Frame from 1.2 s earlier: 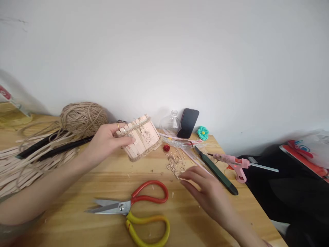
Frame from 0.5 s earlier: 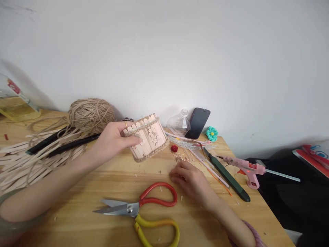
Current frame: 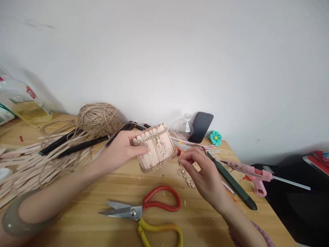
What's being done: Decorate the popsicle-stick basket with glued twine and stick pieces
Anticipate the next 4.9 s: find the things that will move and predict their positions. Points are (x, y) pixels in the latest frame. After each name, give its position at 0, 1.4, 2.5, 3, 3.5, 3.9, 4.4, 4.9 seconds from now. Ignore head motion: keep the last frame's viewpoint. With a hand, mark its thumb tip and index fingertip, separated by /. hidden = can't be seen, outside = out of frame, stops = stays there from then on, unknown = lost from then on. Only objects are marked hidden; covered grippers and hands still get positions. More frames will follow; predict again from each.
popsicle-stick basket with twine trim: (155, 148) (159, 158) (160, 160) (165, 153) (161, 162) stops
small cut wooden stick piece: (178, 160) (170, 158) (170, 157) hidden hidden hidden hidden hidden
left hand: (150, 149)/(151, 146) (155, 158)/(157, 155) (154, 163)/(155, 161) (160, 161)/(161, 152) (158, 164)/(162, 155) (160, 157)/(162, 151) (159, 157)/(159, 154) (159, 157)/(159, 154)
right hand: (181, 159)/(180, 165) (178, 164)/(168, 157) (179, 166)/(169, 156) (178, 152)/(184, 128) (164, 162)/(166, 139) (162, 163)/(164, 140) stops

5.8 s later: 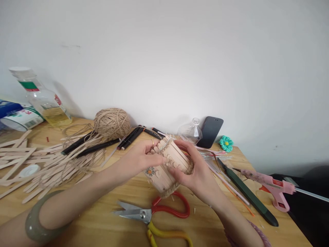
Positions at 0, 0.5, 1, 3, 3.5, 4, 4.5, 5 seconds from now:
popsicle-stick basket with twine trim: (169, 165) (167, 166) (167, 166) (159, 153) (167, 163) (165, 160) stops
small cut wooden stick piece: hidden hidden hidden (191, 166) (194, 171) (199, 181) (198, 180) (196, 178)
left hand: (168, 159)/(170, 156) (166, 163)/(169, 156) (165, 163)/(169, 157) (164, 153)/(159, 148) (173, 173)/(180, 153) (202, 189)/(197, 186) (196, 188)/(193, 187) (192, 190)/(192, 192)
right hand: (172, 166)/(172, 144) (169, 167)/(171, 145) (170, 167)/(172, 145) (194, 166)/(191, 168) (194, 169)/(194, 168) (199, 180)/(198, 185) (213, 170)/(204, 162) (212, 190)/(194, 180)

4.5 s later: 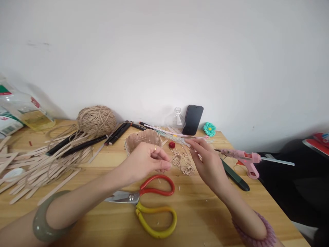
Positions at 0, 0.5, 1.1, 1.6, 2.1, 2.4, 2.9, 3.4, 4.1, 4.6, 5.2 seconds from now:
small cut wooden stick piece: (174, 157) (172, 156) (172, 157) (168, 143) (156, 142) (149, 144) (146, 146) (147, 146) (147, 146) stops
left hand: (173, 165)/(170, 165) (169, 166)/(169, 168) (174, 161)/(173, 165) (148, 158)/(154, 150) (147, 145)/(150, 139) (145, 135)/(147, 136) (146, 138)/(148, 140) (146, 139)/(147, 138) (131, 124)/(150, 132) (126, 120)/(152, 127) (125, 119)/(154, 127)
right hand: (191, 150)/(183, 144) (184, 163)/(171, 158) (174, 154)/(173, 155) (169, 153)/(167, 146) (160, 143)/(156, 145) (154, 145)/(150, 146) (152, 147)/(148, 153) (152, 147)/(149, 153) (153, 146)/(150, 155) (153, 147)/(151, 153) (154, 147)/(151, 152)

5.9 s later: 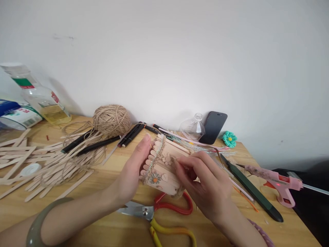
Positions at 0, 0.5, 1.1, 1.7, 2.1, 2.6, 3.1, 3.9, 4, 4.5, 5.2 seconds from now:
popsicle-stick basket with twine trim: (165, 165) (169, 165) (174, 162) (167, 196) (167, 160) (181, 140) (169, 142) (168, 142) (169, 142) (166, 169) (164, 159)
left hand: (153, 133)/(176, 138) (176, 151)/(175, 144) (185, 176)/(177, 144) (162, 134)/(160, 145) (119, 103)/(121, 97) (154, 130)/(150, 118) (180, 155)/(160, 127) (178, 155)/(153, 122) (179, 155)/(157, 124) (166, 167)/(171, 136) (170, 164)/(163, 147)
right hand: (180, 160)/(178, 167) (189, 158)/(188, 164) (199, 149)/(195, 146) (179, 153)/(177, 165) (190, 151)/(189, 155) (207, 151)/(206, 151) (193, 164)/(193, 165) (188, 164)/(192, 167) (190, 161)/(193, 164) (184, 154)/(185, 162) (176, 163)/(173, 159)

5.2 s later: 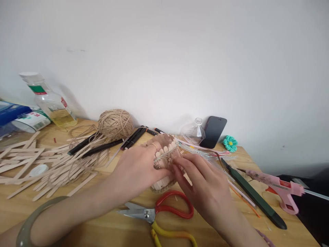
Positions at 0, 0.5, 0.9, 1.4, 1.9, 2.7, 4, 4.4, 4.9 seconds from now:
popsicle-stick basket with twine trim: (164, 162) (157, 152) (161, 153) (174, 166) (171, 171) (169, 172) stops
left hand: (171, 167)/(164, 150) (169, 166)/(161, 156) (168, 166)/(160, 153) (177, 167)/(169, 152) (177, 162)/(178, 153) (173, 160)/(177, 155) (172, 159)/(176, 154) stops
right hand: (176, 165)/(174, 162) (176, 167)/(171, 166) (188, 158)/(183, 166) (214, 149)/(205, 145) (188, 163)/(182, 167) (183, 164)/(179, 168) (180, 167)/(176, 170) (179, 167)/(177, 172) (179, 167)/(175, 168)

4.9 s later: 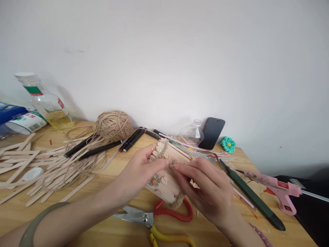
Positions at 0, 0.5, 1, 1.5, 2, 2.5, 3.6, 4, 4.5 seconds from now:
popsicle-stick basket with twine trim: (168, 173) (167, 173) (172, 167) stops
left hand: (171, 159)/(176, 154) (170, 154)/(178, 151) (176, 167)/(175, 150) (174, 164)/(179, 151) (170, 163)/(177, 152) (172, 164)/(179, 154) (174, 161)/(177, 151) (174, 164)/(181, 150) (171, 168)/(179, 156)
right hand: (178, 169)/(174, 171) (177, 170)/(174, 172) (204, 152)/(199, 145) (188, 170)/(181, 169) (186, 172)/(178, 175) (187, 171)/(180, 173) (188, 170)/(181, 172) (188, 169)/(180, 171) (188, 170)/(183, 178)

